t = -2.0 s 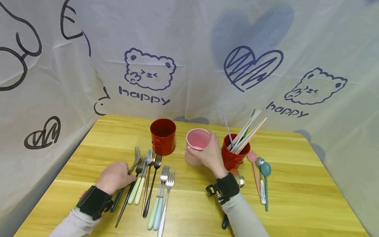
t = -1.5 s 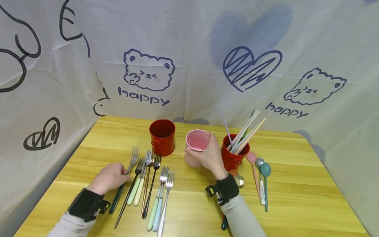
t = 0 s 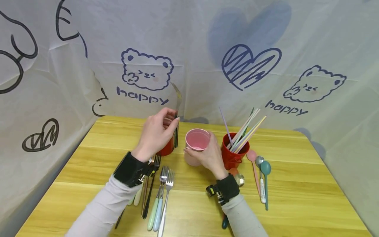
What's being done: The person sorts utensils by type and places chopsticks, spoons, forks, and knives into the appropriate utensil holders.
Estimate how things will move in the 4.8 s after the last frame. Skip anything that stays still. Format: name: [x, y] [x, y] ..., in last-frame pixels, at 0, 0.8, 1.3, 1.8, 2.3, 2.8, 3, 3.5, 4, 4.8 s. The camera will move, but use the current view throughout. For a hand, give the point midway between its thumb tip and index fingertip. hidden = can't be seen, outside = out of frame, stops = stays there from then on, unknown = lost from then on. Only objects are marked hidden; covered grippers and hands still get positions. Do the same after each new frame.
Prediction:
fork with dark teal handle: [177, 117] [198, 125] [202, 132] [205, 133] stops
long black fork: [120, 217] [120, 217] [120, 217] [120, 217] [120, 217] [120, 217] [120, 217] [129, 191] [129, 190] [125, 183]
left hand: [177, 118] [197, 127] [198, 134] [189, 135] [171, 143] [148, 157] [142, 164] [137, 176] [136, 179] [133, 173]

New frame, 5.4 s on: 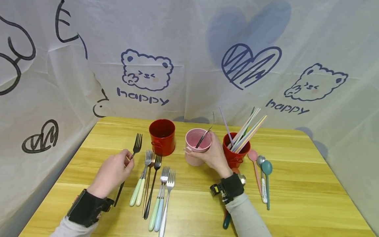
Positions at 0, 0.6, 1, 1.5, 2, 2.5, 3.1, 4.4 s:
long black fork: [127, 169] [150, 143] [175, 122] [198, 110] [198, 120] [201, 129] [195, 127] [195, 127]
left hand: [134, 158] [157, 133] [178, 117] [198, 109] [199, 119] [196, 126] [177, 130] [144, 171]

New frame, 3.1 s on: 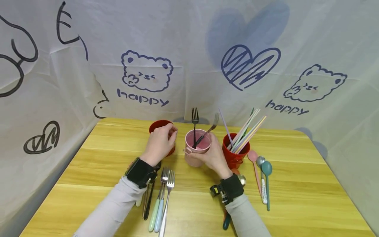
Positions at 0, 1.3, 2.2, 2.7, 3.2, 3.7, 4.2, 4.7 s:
fork with cream handle: [139, 202] [139, 202] [141, 183] [141, 183] [142, 179] [141, 170] [140, 153] [152, 136]
left hand: [177, 131] [144, 171] [146, 175] [145, 174] [145, 170] [144, 163] [142, 147] [153, 132]

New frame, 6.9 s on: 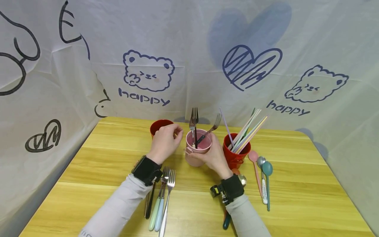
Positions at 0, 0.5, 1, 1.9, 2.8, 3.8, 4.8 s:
fork with light green handle: [139, 182] [139, 182] [139, 182] [140, 179] [142, 177] [138, 168] [170, 137]
left hand: [182, 131] [166, 141] [152, 153] [147, 172] [147, 173] [143, 163] [173, 134]

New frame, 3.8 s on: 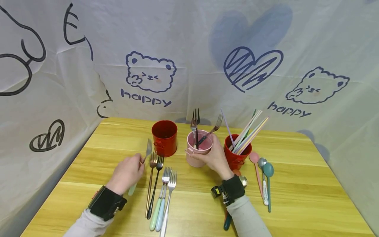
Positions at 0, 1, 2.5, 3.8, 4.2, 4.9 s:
fork with light green handle: [140, 168] [172, 138] [198, 129] [204, 134] stops
left hand: [145, 163] [174, 134] [200, 124] [182, 132] [170, 145] [152, 170]

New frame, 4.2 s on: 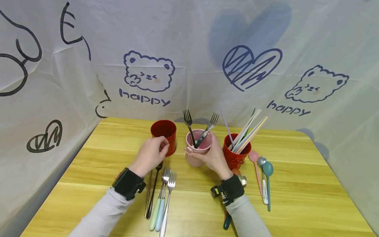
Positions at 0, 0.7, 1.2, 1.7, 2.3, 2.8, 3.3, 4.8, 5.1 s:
copper fork: [149, 184] [149, 184] [149, 183] [149, 183] [147, 181] [144, 179] [140, 173] [182, 113] [190, 117]
left hand: [169, 145] [151, 171] [153, 176] [153, 174] [151, 174] [148, 171] [144, 165] [182, 113] [191, 115]

